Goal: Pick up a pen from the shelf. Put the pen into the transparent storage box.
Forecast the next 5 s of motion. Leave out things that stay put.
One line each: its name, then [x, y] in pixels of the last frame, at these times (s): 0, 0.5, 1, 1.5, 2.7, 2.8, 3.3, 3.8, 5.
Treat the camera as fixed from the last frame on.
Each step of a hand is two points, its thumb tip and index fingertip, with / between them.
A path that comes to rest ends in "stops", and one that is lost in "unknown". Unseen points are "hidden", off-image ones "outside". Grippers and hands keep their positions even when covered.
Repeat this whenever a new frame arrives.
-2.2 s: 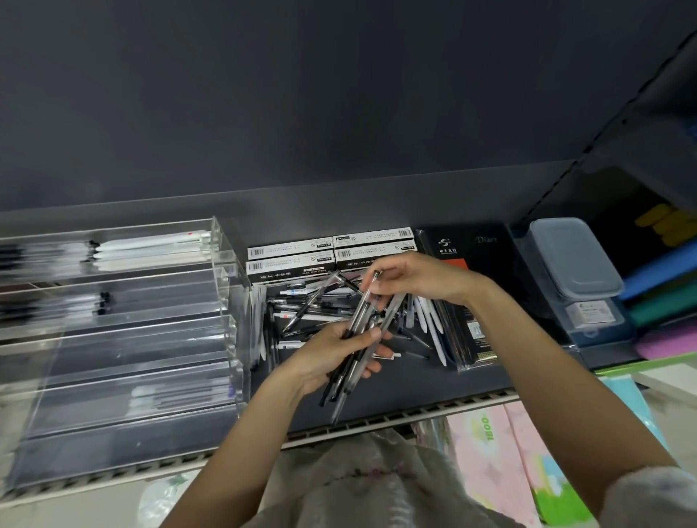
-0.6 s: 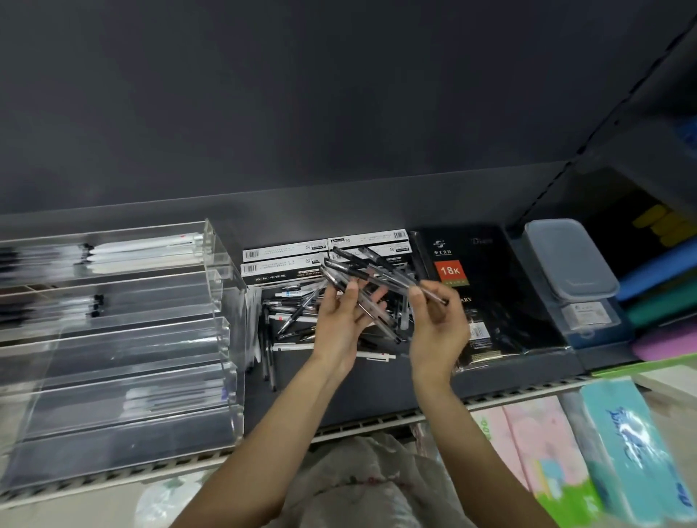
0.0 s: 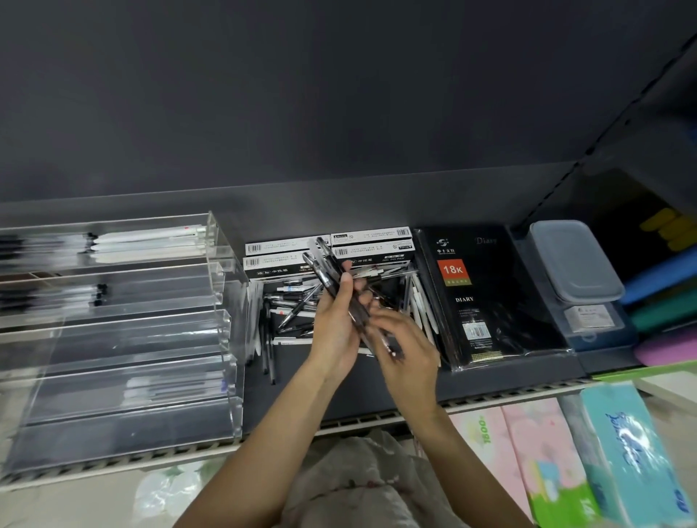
bunch of black gel pens: [346, 296] [278, 313] [82, 393] outside outside outside outside outside outside
clear pen with frosted cap: hidden hidden hidden outside outside outside [50, 354] [51, 357] hidden
left hand: [349, 275]/[358, 265] [296, 294]/[302, 288] [92, 374]/[115, 364] outside outside outside outside outside outside
right hand: [370, 327]/[370, 314] [336, 352]/[335, 344] [150, 409]/[152, 409] outside outside [25, 355]/[15, 347] [90, 341]/[72, 347] [72, 347]/[72, 342] [87, 344]/[82, 345]

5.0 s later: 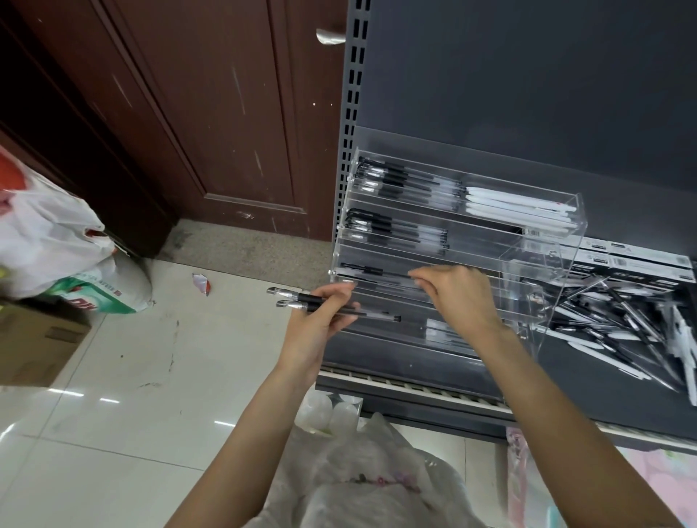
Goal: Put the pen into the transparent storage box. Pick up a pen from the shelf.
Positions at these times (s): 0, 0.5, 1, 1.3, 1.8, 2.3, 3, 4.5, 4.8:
bunch of black gel pens: [332, 306] [344, 301] [347, 301] [332, 313] [350, 312] [388, 271] stops
left hand: [348, 289]/[353, 287] [360, 285]/[366, 284] [358, 278]/[363, 282] [339, 280]/[345, 292] [357, 282]/[358, 295] [383, 266]/[378, 276] [346, 295]/[350, 265] [590, 357]/[599, 332] [582, 331]/[597, 323]
right hand: [418, 279]/[411, 278] [391, 292]/[382, 285] [450, 279]/[448, 267] [434, 279]/[431, 278] [427, 280]/[404, 275] [433, 282]/[430, 272] [425, 279]/[415, 272] [644, 385]/[644, 354] [642, 381]/[645, 350]

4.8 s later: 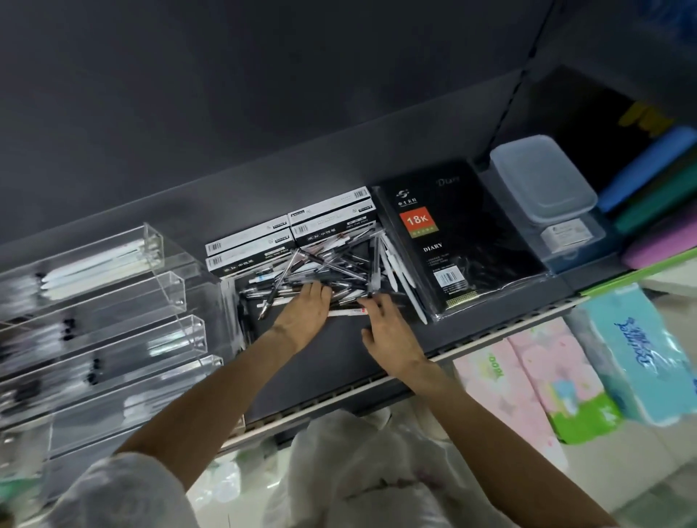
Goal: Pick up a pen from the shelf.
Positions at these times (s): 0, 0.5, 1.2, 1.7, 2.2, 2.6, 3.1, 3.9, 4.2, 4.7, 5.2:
small bunch of black gel pens: hidden [323, 251] [275, 268] [293, 273] [310, 305] [311, 325] [314, 160] [302, 272] [304, 277] [320, 307] [304, 294]
white pen with orange label: [343, 312] [321, 257] [250, 276] [288, 282] [298, 295] [304, 290] [269, 296] [269, 283] [278, 282] [293, 281] [316, 257]
white pen: hidden hidden [338, 269] [319, 275] [328, 309] [330, 317] [300, 294] [288, 283] [296, 286] [301, 276] [291, 299]
left hand: [308, 308]/[324, 290] [307, 265]/[301, 262] [276, 258]/[288, 242] [318, 275]/[332, 260] [327, 302]/[352, 295] [330, 313]/[352, 305] [301, 291]/[307, 285] [300, 278]/[315, 263] [310, 283]/[323, 269] [315, 292]/[323, 284] [308, 288]/[316, 282]
right hand: [367, 327]/[361, 296] [371, 305]/[376, 275] [369, 292]/[356, 291] [333, 303]/[331, 292] [300, 258]/[282, 226] [310, 282]/[298, 276] [359, 162]/[358, 145] [334, 288]/[326, 285] [335, 297]/[331, 293] [282, 256]/[291, 233] [339, 275]/[343, 270]

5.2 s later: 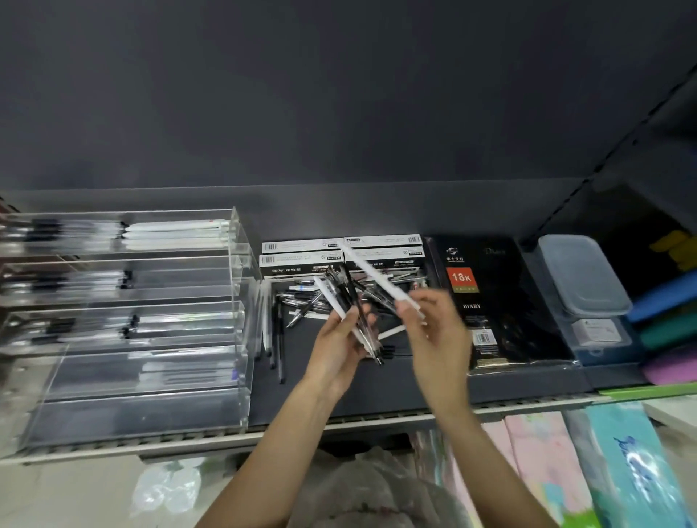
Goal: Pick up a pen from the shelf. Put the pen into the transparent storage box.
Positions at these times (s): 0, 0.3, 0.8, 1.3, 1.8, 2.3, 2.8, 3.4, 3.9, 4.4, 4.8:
small bunch of black gel pens: [354, 311] [362, 302] [331, 320] [186, 379] outside outside outside outside outside outside outside
white pen with orange label: [381, 281] [368, 302] [323, 332] [175, 403] outside outside outside outside outside outside outside
white pen: [341, 312] [348, 304] [328, 327] [184, 393] outside outside outside outside outside outside outside
left hand: [359, 307]/[369, 304] [373, 304]/[381, 300] [344, 316]/[355, 308] [203, 368]/[217, 347] outside outside outside outside outside outside outside
right hand: [400, 303]/[406, 299] [389, 325]/[391, 330] [361, 363]/[360, 352] [234, 400]/[245, 402] [19, 425]/[19, 424] [89, 324]/[89, 322] [107, 323]/[112, 326] outside [91, 318]/[97, 315] outside outside

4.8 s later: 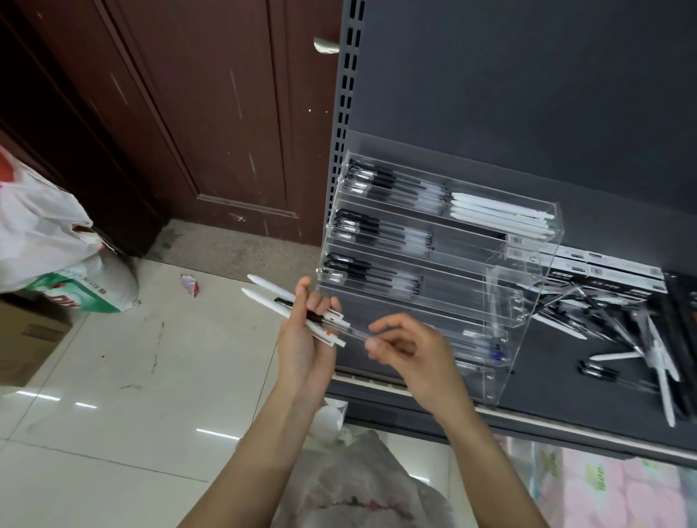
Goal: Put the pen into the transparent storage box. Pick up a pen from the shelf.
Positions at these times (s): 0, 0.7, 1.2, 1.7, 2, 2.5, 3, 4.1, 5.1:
small bunch of black gel pens: [327, 321] [387, 265] [370, 268] hidden hidden hidden hidden hidden hidden
white pen with orange label: [290, 316] [294, 313] [299, 313] [368, 303] [399, 315] [413, 301] [492, 243] [485, 265] [490, 266]
white pen: [297, 300] [303, 302] [309, 303] [380, 288] [494, 250] [475, 267] [485, 270] stops
left hand: [304, 284]/[312, 281] [305, 282]/[321, 282] [313, 284]/[335, 279] [380, 276]/[413, 276] [427, 293]/[436, 307] [444, 284]/[449, 286] [508, 261]/[487, 258] [467, 270]/[472, 243] [629, 391]/[635, 347]
right hand: [365, 343]/[369, 332] [432, 269]/[431, 263] [410, 281]/[402, 271] [419, 310]/[417, 298] [544, 260]/[542, 256] [527, 262]/[510, 263] [546, 262]/[543, 258] [549, 268]/[521, 258] [662, 427]/[668, 399]

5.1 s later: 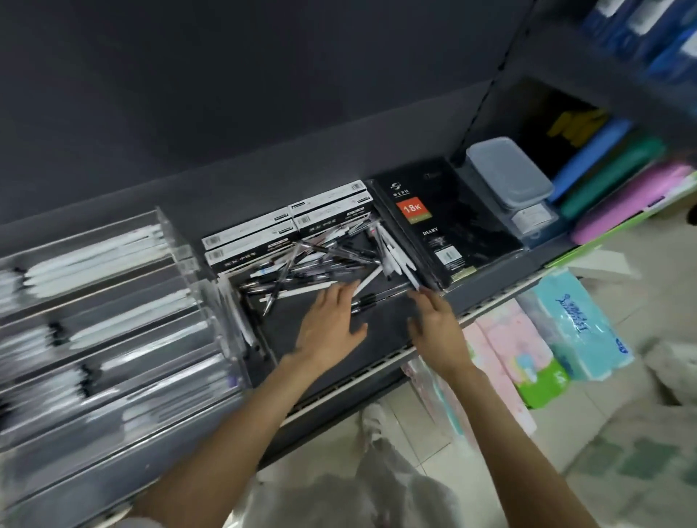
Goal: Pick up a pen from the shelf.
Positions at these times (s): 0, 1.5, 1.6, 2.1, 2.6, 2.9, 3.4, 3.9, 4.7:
bunch of white and black pens: hidden [354, 303] [351, 302] [354, 306] [352, 308] [355, 307] [337, 267] [318, 274] [370, 296]
left hand: [368, 318]/[356, 274] [357, 304]/[366, 299] [354, 302]/[364, 297] [359, 310]/[366, 298] [356, 309]/[365, 297] [358, 307]/[368, 293] [321, 305]/[333, 295] [317, 269]/[315, 249] [383, 299]/[389, 279]
right hand: [415, 324]/[411, 294] [357, 326]/[368, 313] [354, 325]/[365, 315] [358, 268]/[350, 242] [361, 268]/[351, 263] [361, 265]/[351, 261] [391, 217]/[387, 212] [353, 289]/[356, 286] [352, 247]/[343, 247]

